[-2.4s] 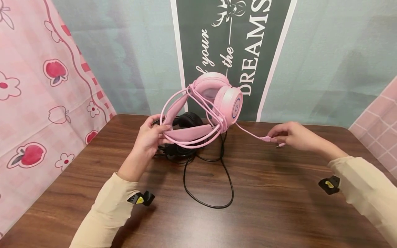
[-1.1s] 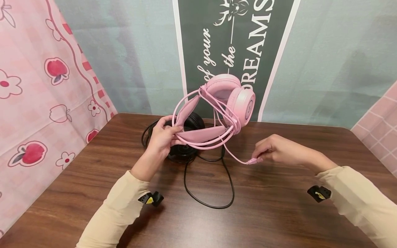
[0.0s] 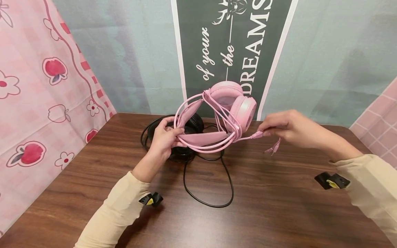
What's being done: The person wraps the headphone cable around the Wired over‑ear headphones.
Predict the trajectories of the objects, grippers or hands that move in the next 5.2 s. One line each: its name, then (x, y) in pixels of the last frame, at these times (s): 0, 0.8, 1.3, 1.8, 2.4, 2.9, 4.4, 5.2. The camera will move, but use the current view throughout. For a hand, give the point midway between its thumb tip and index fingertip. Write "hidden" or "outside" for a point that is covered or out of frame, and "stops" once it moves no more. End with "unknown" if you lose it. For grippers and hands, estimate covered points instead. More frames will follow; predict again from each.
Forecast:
pink over-ear headphones: (218, 117) (225, 126) (229, 129) (230, 131) (236, 136) (240, 140) (255, 153) (254, 154)
left hand: (184, 124) (191, 131) (193, 133) (193, 134) (198, 136) (201, 139) (218, 148) (218, 150)
right hand: (268, 134) (265, 124) (270, 120) (274, 110) (281, 103) (282, 101) (260, 109) (261, 109)

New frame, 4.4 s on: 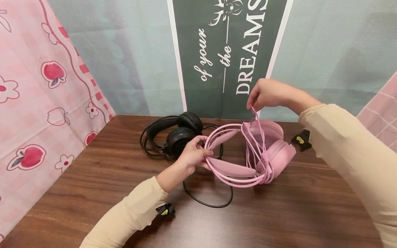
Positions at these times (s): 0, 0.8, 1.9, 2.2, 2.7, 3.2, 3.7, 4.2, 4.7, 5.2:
pink over-ear headphones: (253, 153) (251, 153) (250, 157) (248, 157) (248, 156) (248, 156) (248, 155) (249, 155) (251, 152) (267, 140)
left hand: (216, 148) (216, 151) (217, 156) (217, 156) (217, 156) (215, 155) (215, 155) (215, 156) (214, 155) (211, 156)
right hand: (257, 109) (258, 109) (277, 137) (278, 139) (279, 142) (265, 144) (239, 165) (234, 178) (240, 177) (258, 160)

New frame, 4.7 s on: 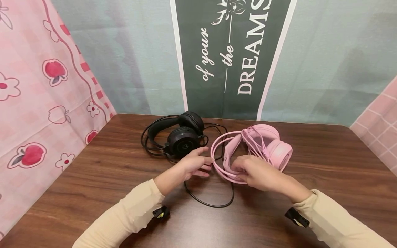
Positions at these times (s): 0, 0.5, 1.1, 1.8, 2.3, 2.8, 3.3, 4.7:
pink over-ear headphones: (254, 153) (270, 140) (284, 132) (294, 129) stops
left hand: (216, 155) (213, 156) (205, 154) (196, 151) (188, 143) (174, 131) (150, 123) (152, 135)
right hand: (242, 177) (260, 160) (278, 150) (288, 145) (290, 145) (280, 140) (261, 150) (239, 170)

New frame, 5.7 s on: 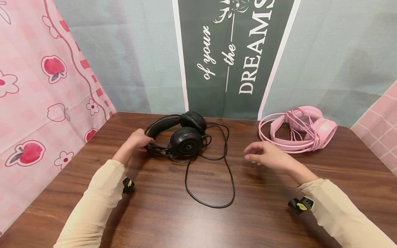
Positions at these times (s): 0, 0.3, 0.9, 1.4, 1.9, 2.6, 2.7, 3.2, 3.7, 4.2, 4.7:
black over-ear headphones: (179, 135) (188, 137) (208, 141) (214, 142) (213, 142) (213, 143) (214, 143) (214, 144) stops
left hand: (153, 141) (160, 142) (180, 145) (188, 151) (187, 139) (184, 140) (183, 140) (181, 139) (181, 142) (181, 145) (180, 148)
right hand: (250, 157) (256, 153) (266, 146) (269, 146) (270, 147) (271, 148) (271, 148) (270, 149) (272, 149) stops

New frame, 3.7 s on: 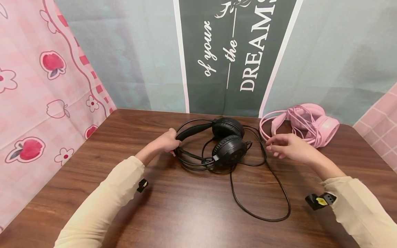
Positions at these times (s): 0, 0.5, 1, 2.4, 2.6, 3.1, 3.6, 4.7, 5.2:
black over-ear headphones: (215, 143) (213, 144) (212, 144) (200, 131) (196, 129) (189, 130) (190, 132) (185, 133) (183, 133)
left hand: (181, 140) (181, 143) (181, 145) (167, 136) (163, 135) (155, 135) (156, 136) (151, 136) (149, 137)
right hand: (273, 148) (273, 149) (275, 149) (278, 147) (277, 149) (271, 158) (256, 176) (258, 177) (275, 164)

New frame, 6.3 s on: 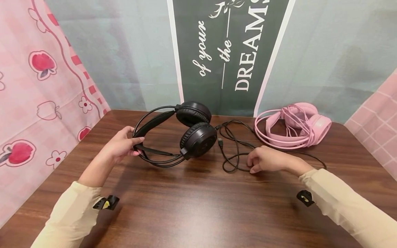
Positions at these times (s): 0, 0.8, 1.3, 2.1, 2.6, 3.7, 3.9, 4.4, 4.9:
black over-ear headphones: (179, 134) (174, 134) (173, 137) (175, 138) (175, 132) (158, 118) (164, 118) (176, 115) (184, 111)
left hand: (144, 137) (139, 138) (139, 140) (140, 140) (140, 137) (126, 134) (131, 133) (143, 128) (148, 125)
right hand: (256, 171) (279, 150) (309, 134) (260, 156) (250, 161) (259, 154) (256, 152) (250, 148) (253, 143)

